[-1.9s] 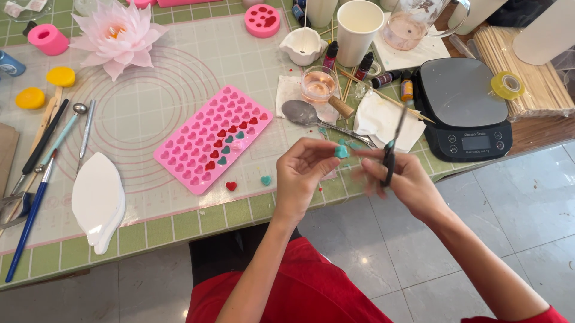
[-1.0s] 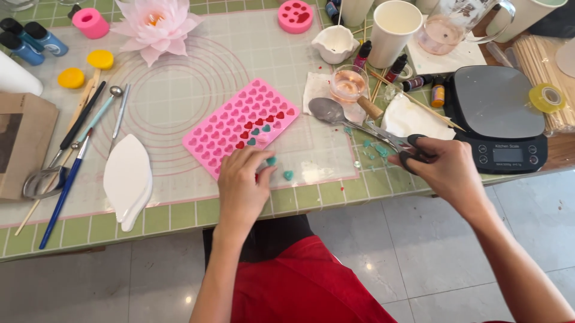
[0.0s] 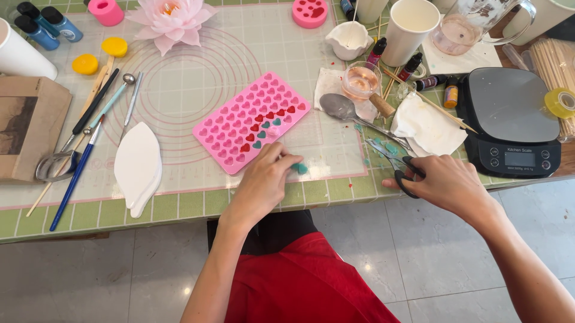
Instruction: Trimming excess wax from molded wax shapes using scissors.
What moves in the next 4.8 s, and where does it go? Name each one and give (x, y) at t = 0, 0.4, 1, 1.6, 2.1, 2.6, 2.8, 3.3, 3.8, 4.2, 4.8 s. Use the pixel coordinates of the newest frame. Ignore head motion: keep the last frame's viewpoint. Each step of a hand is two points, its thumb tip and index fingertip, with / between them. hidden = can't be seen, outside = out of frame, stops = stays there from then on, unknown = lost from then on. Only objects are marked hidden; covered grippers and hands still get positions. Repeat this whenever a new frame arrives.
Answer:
black-handled scissors: (395, 161) (382, 158) (394, 157) (349, 146) (367, 154) (329, 136) (322, 131) (319, 128) (318, 124) (350, 142) (378, 173)
pink silicone heart mold tray: (251, 123) (251, 123) (251, 123) (249, 122) (261, 120) (277, 128) (277, 127) (271, 130) (274, 133) (279, 140) (279, 140)
teal wax heart: (296, 166) (258, 165) (197, 162) (192, 163) stops
teal wax heart: (302, 169) (303, 167) (251, 165) (202, 164) stops
teal wax heart: (257, 144) (257, 144) (257, 144) hidden hidden (289, 155) (288, 151) (281, 151) (274, 149) (296, 145) (350, 150)
teal wax heart: (261, 135) (261, 135) (261, 135) hidden hidden (291, 145) (290, 140) (285, 139) (286, 140) (288, 143) (292, 148)
teal wax heart: (277, 122) (277, 122) (277, 122) (275, 122) (289, 125) (304, 130) (304, 127) (298, 127) (298, 125) (305, 135) (305, 135)
left hand: (288, 172)/(299, 161) (287, 175)/(303, 164) (209, 161)/(203, 147) (276, 142)/(269, 134) (283, 128)/(280, 128) (273, 147)/(282, 137) (278, 155)/(281, 145) (281, 156)/(280, 142) (280, 155)/(279, 142) (295, 158)/(295, 139) (353, 160)/(349, 138)
right hand: (389, 184)/(420, 188) (388, 181)/(406, 164) (397, 179)/(418, 163) (348, 169)/(380, 171) (357, 179)/(392, 182) (307, 150)/(312, 151) (300, 148)/(304, 144) (296, 148)/(309, 143) (295, 146)/(305, 141) (332, 162)/(337, 159) (363, 198)/(387, 196)

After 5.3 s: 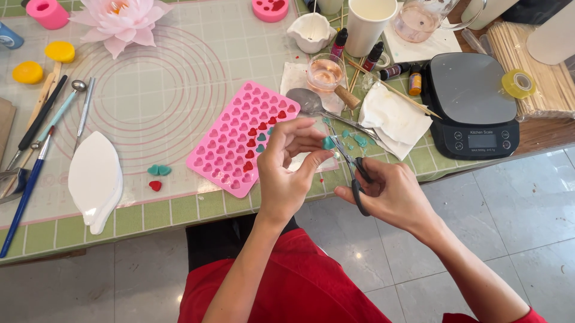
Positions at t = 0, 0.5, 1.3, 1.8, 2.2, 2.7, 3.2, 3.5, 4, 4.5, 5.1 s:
black-handled scissors: (349, 163) (350, 163) (367, 168) (374, 166) (373, 166) (375, 166) (375, 169) (378, 171) (380, 169) (376, 171) (408, 149)
teal wax heart: (329, 143) (330, 145) (344, 144) (348, 145) (349, 146) (350, 148) (349, 151) (352, 149) (348, 142) (350, 146) (356, 155)
left hand: (328, 151)/(317, 124) (330, 153)/(315, 128) (339, 151)/(330, 126) (342, 150)/(332, 127) (342, 149)/(335, 126) (342, 150)/(338, 126) (342, 151)/(338, 129) (344, 149)/(343, 133) (337, 138)/(339, 132) (340, 142)/(342, 135) (346, 145)/(350, 140)
right hand: (339, 193)/(370, 191) (342, 194)/(381, 195) (360, 193)/(396, 202) (366, 195)/(397, 199) (368, 197)/(407, 197) (370, 196)/(406, 199) (379, 197)/(413, 203) (377, 199)/(415, 207) (370, 197)/(405, 205) (369, 198)/(403, 205) (377, 168)/(374, 146)

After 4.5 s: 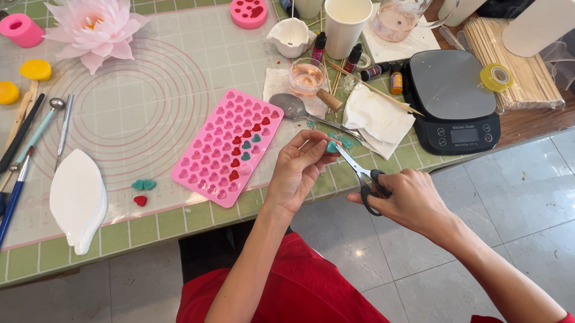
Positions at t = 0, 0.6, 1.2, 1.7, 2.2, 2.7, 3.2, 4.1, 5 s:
black-handled scissors: (359, 170) (388, 147) (392, 144) (386, 141) (350, 166) (344, 161) (347, 164) (377, 138) (385, 150)
teal wax heart: (332, 147) (338, 156) (342, 148) (329, 139) (323, 138) (323, 139) (324, 142) (331, 148) (334, 151)
left hand: (321, 144)/(324, 137) (327, 147)/(331, 141) (341, 157)/(341, 143) (322, 148)/(328, 133) (316, 145)/(316, 131) (319, 148)/(317, 134) (318, 148)/(319, 137) (321, 148)/(330, 141) (324, 146)/(330, 143)
right hand: (354, 198)/(388, 202) (359, 168)/(356, 146) (350, 148)/(349, 153) (361, 149)/(370, 150) (337, 188)/(356, 190) (333, 192)/(370, 194) (342, 193)/(376, 202) (339, 155)/(337, 141) (342, 153)/(338, 147)

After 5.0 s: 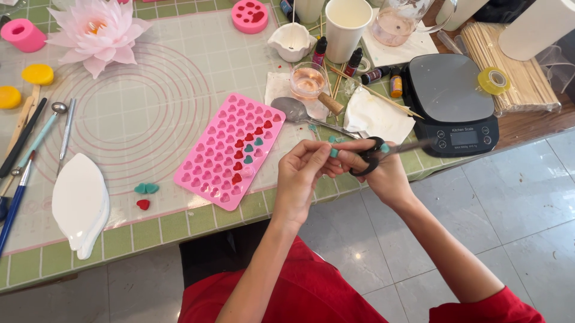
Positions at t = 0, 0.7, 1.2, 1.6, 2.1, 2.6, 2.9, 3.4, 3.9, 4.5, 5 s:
black-handled scissors: (385, 151) (378, 140) (358, 141) (340, 131) (312, 145) (302, 133) (286, 140) (277, 137) (278, 130) (282, 130) (331, 150)
pink silicone heart mold tray: (230, 151) (230, 151) (230, 151) (230, 151) (224, 146) (231, 145) (228, 145) (228, 148) (234, 146) (243, 149) (239, 158)
teal wax heart: (334, 153) (336, 149) (295, 145) (136, 173) (149, 177) stops
teal wax heart: (248, 160) (248, 160) (248, 160) (248, 160) (243, 156) (250, 156) (246, 151) (250, 154) (246, 152) (236, 149) (277, 161)
left hand: (325, 147)/(330, 144) (337, 155)/(334, 142) (296, 154)/(295, 146) (143, 177)/(132, 174) (240, 177)/(235, 169) (257, 177)/(247, 172) (249, 167)/(240, 166) (245, 169)/(238, 156) (249, 157)/(241, 145) (234, 157)/(236, 144) (267, 171)/(271, 150)
right hand: (342, 154)/(338, 148) (351, 147)/(348, 162) (319, 156)/(315, 159) (349, 146)/(350, 139) (301, 146)/(296, 150) (290, 150)/(285, 150) (270, 154)/(276, 157) (264, 154)/(268, 151) (264, 153)/(267, 147) (265, 153)/(272, 149) (324, 166)/(312, 154)

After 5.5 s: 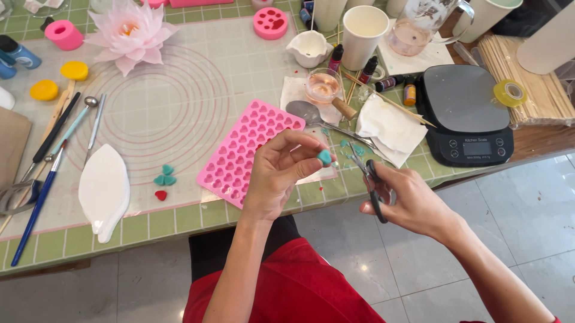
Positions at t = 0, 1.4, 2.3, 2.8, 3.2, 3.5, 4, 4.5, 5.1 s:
black-handled scissors: (367, 172) (365, 178) (391, 147) (379, 151) (396, 131) (338, 146) (328, 139) (316, 133) (314, 127)
teal wax heart: (324, 157) (337, 167) (326, 164) (320, 163) (162, 155) (157, 165) stops
left hand: (319, 164)/(317, 147) (327, 161)/(336, 156) (347, 166)/(346, 156) (309, 161)/(314, 147) (168, 159)/(160, 145) (162, 166)/(151, 156) (273, 168)/(277, 157) (273, 170)/(271, 155) (279, 155)/(275, 140)
right hand: (357, 210)/(381, 190) (367, 211)/(396, 199) (360, 160)/(350, 155) (383, 165)/(378, 161) (386, 150)/(373, 154) (321, 152)/(313, 161) (310, 151)/(306, 155) (295, 145)/(296, 151) (290, 148)/(299, 147)

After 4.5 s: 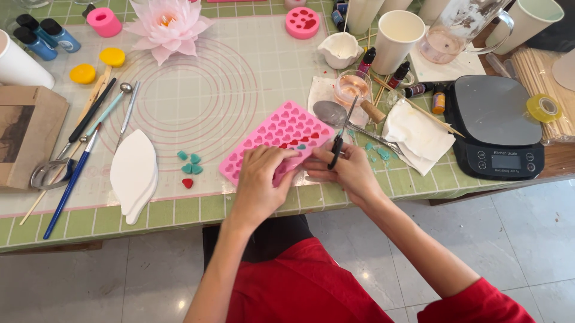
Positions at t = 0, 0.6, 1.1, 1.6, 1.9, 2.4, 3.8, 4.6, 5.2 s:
black-handled scissors: (340, 136) (338, 131) (335, 131) (354, 139) (367, 174) (384, 180) (394, 185) (396, 188) (408, 188)
pink silicone heart mold tray: (277, 145) (272, 146) (272, 146) (274, 158) stops
teal wax heart: (302, 146) (297, 151) (285, 149) (302, 157) (332, 153) (365, 164) (376, 163) (381, 164) (384, 170)
left hand: (295, 170)/(295, 155) (302, 156)/(300, 141) (297, 153)/(293, 144) (292, 154)/(300, 138) (318, 154)/(324, 140) (353, 164)/(360, 153) (365, 167)/(367, 158) (371, 168)/(375, 154) (374, 172)/(374, 155)
right hand: (318, 147)/(318, 153) (312, 150)/(321, 149) (310, 149)/(317, 144) (344, 154)/(338, 146) (357, 200)/(352, 183) (380, 214)/(416, 199) (391, 214)/(430, 217) (393, 218)/(426, 216) (419, 212)/(445, 198)

